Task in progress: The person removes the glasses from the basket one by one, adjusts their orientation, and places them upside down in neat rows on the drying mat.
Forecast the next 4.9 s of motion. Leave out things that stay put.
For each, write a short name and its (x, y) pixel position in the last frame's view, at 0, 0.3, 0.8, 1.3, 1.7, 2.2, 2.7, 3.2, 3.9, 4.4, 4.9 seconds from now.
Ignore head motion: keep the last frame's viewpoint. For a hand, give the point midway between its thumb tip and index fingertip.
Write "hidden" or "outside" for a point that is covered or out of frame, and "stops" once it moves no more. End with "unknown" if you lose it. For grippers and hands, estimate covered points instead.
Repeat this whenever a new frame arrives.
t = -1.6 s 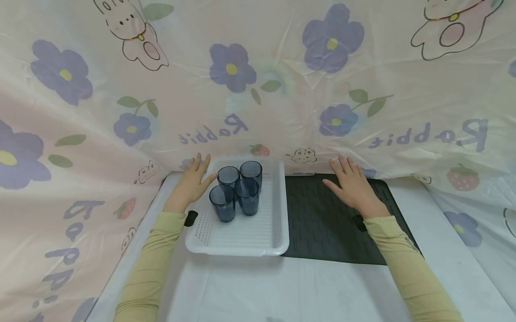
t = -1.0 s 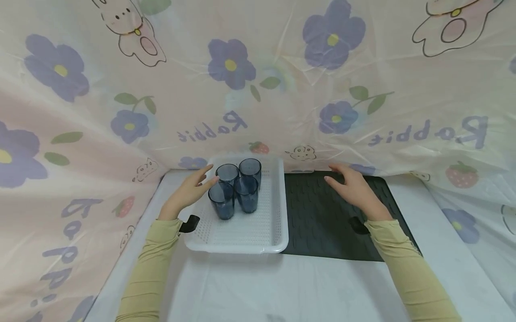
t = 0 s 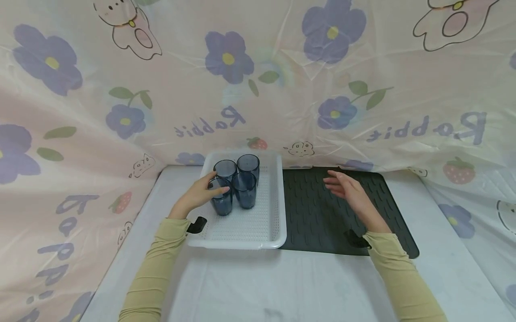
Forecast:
blue translucent glass: (221, 197) (222, 197) (222, 197) (221, 202) (219, 203) (217, 191) (226, 177) (249, 171) (266, 176) (280, 179) (285, 181)
left hand: (223, 179) (224, 182) (225, 188) (227, 193) (224, 194) (216, 182) (220, 171) (237, 164) (256, 172) (266, 176) (271, 176)
right hand: (335, 172) (332, 177) (331, 179) (331, 180) (329, 180) (328, 180) (326, 178) (318, 177) (312, 177) (308, 176) (304, 180)

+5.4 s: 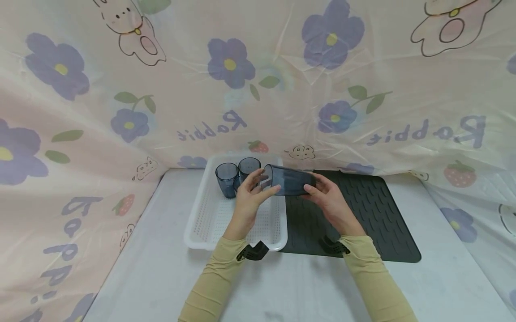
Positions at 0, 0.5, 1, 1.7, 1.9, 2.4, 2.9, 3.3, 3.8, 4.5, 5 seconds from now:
blue translucent glass: (289, 181) (296, 180) (299, 180) (309, 182) (317, 183) (343, 186) (361, 193) (374, 197) (386, 194) stops
left hand: (272, 178) (277, 182) (280, 185) (277, 189) (268, 188) (242, 183) (231, 183) (232, 184) (235, 185) stops
right hand: (308, 180) (316, 176) (318, 175) (330, 174) (340, 175) (364, 179) (376, 187) (389, 189) (400, 186) (404, 184) (399, 183)

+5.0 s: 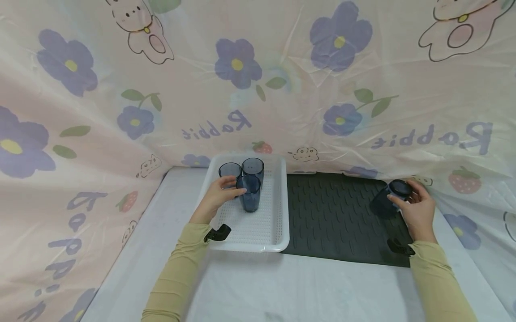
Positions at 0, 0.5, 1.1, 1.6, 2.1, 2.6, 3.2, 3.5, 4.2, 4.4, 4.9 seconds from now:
blue translucent glass: (249, 193) (251, 193) (251, 195) (251, 198) (251, 198) (250, 198) (250, 200) (248, 200) (243, 193) (241, 188) (245, 181)
left hand: (241, 183) (243, 186) (245, 188) (246, 186) (250, 191) (249, 192) (250, 191) (248, 192) (241, 184) (236, 180) (236, 173)

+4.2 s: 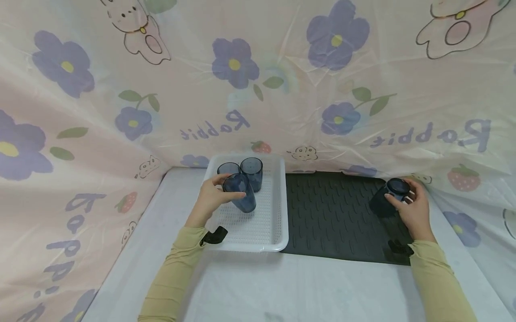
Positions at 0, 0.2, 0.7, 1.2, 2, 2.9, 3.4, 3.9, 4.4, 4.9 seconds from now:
blue translucent glass: (239, 193) (238, 189) (243, 181) (255, 176) (265, 171) (278, 169) (282, 169) (290, 172) stops
left hand: (239, 184) (235, 180) (235, 173) (245, 169) (253, 164) (262, 162) (267, 162) (276, 163) (278, 164) (281, 164)
right hand: (400, 186) (400, 186) (401, 186) (401, 186) (402, 185) (402, 185) (402, 185) (403, 179) (389, 171) (368, 170)

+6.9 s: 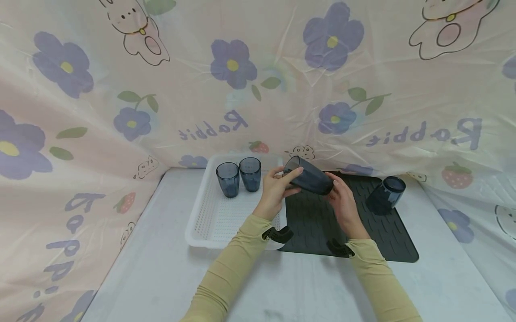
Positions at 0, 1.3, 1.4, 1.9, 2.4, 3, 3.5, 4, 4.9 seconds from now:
blue translucent glass: (309, 177) (309, 180) (309, 180) (312, 181) (313, 182) (319, 185) (332, 185) (343, 187) (354, 189)
left hand: (295, 167) (292, 173) (293, 173) (294, 176) (295, 180) (285, 180) (263, 177) (237, 176) (215, 175)
right hand: (333, 176) (330, 178) (330, 177) (332, 178) (333, 177) (339, 178) (352, 179) (360, 180) (369, 182)

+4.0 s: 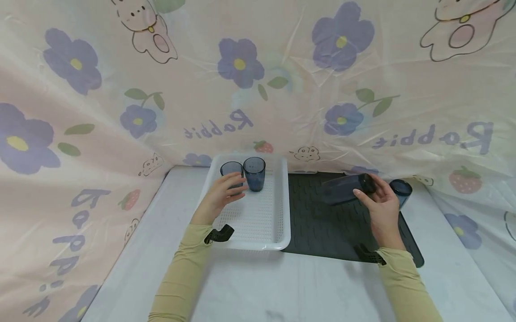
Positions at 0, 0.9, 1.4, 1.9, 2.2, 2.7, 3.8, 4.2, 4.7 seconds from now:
blue translucent glass: (348, 189) (360, 191) (365, 193) (367, 197) (366, 197) stops
left hand: (241, 176) (220, 174) (216, 171) (217, 170) (218, 168) (222, 165) (226, 162) stops
right hand: (366, 182) (375, 184) (378, 185) (380, 187) (378, 187) (376, 186) stops

